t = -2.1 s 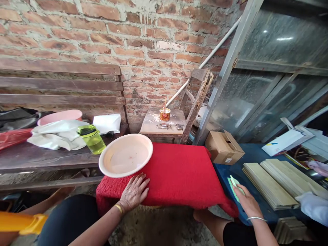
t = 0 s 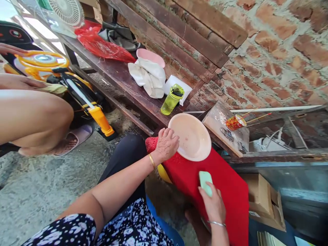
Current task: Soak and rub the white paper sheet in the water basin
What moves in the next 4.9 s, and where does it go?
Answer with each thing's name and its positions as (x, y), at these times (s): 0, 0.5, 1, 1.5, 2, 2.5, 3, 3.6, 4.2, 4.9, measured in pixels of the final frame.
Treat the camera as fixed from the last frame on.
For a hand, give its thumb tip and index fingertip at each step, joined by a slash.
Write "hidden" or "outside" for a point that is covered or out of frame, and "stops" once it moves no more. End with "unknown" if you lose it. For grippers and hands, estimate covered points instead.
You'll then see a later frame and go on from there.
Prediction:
light green scrub brush: (206, 183) (193, 171) (186, 172) (242, 225) (241, 228) (199, 170) (231, 193) (254, 211) (214, 152) outside
left hand: (178, 141)/(178, 140) (186, 151)/(184, 151) (187, 153)/(184, 154) (184, 158)/(186, 156) (177, 150)/(180, 154) (180, 154)/(186, 152) (184, 159)/(189, 157) (185, 162)/(192, 160) (186, 160)/(191, 158) (185, 186)/(192, 192)
right hand: (202, 186)/(205, 183) (190, 178)/(192, 172) (185, 181)/(187, 175) (237, 226)/(240, 228) (237, 226)/(238, 226) (196, 175)/(198, 171) (227, 193)/(230, 194) (251, 207)/(254, 212) (211, 158)/(213, 155) outside

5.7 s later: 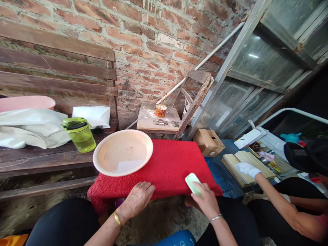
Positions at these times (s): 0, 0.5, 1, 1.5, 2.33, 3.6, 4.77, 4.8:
light green scrub brush: (194, 184) (182, 179) (189, 171) (222, 175) (193, 166) (205, 156) (143, 188) (147, 185)
left hand: (149, 190)/(153, 192) (149, 188)/(152, 190) (148, 190)/(153, 189) (150, 192)/(153, 192) (160, 200)/(159, 199) (161, 202)/(159, 201) (132, 176)/(134, 173) (132, 176)/(135, 173)
right hand: (195, 194)/(193, 184) (184, 187)/(181, 177) (188, 180)/(189, 173) (218, 174)/(222, 173) (188, 170)/(195, 167) (200, 155)/(207, 155) (144, 197)/(143, 189) (147, 196)/(147, 188)

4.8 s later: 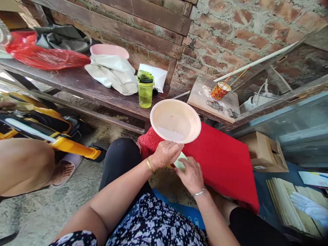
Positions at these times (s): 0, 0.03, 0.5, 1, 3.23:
light green scrub brush: (180, 161) (184, 161) (219, 175) (212, 166) (232, 137)
left hand: (181, 148)/(183, 147) (181, 148)/(183, 147) (175, 141)/(178, 140) (176, 144)/(179, 143) (235, 144)/(230, 138)
right hand: (179, 168)/(180, 162) (182, 170)/(183, 163) (216, 181)/(219, 177) (209, 174)/(211, 169) unknown

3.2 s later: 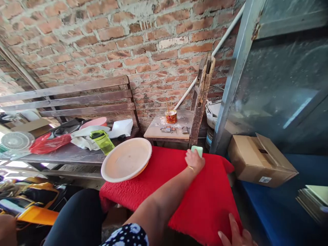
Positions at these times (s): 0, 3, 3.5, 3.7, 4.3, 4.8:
light green scrub brush: (196, 152) (195, 171) (200, 176) (243, 199) (178, 181) (196, 197)
left hand: (201, 159)/(196, 153) (198, 182)/(194, 172) (205, 188)/(199, 174) (247, 213)/(236, 198) (180, 192)/(178, 179) (198, 217)/(194, 197)

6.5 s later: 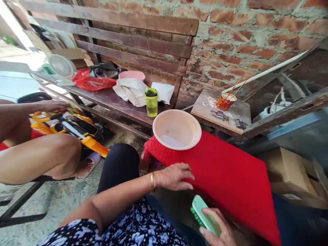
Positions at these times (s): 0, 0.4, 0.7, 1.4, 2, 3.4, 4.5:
light green scrub brush: (205, 216) (188, 178) outside (271, 237) (230, 195) (227, 178) (235, 178)
left hand: (191, 192)/(194, 185) (178, 165)/(179, 166) (177, 166)/(179, 166) (178, 156)/(173, 158) (177, 156)/(172, 158) (178, 154)/(177, 156) (179, 155)/(173, 164)
right hand: (205, 226)/(203, 214) (188, 187)/(189, 176) (256, 240)/(268, 239) (258, 234)/(265, 232) (222, 199)/(222, 191) (215, 183)/(218, 176) (229, 182)/(233, 178)

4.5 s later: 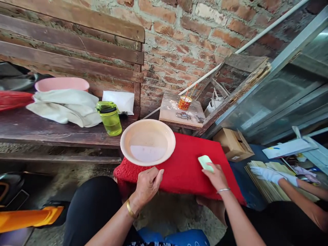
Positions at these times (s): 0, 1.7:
left hand: (161, 170)/(157, 182) (163, 171)/(164, 169)

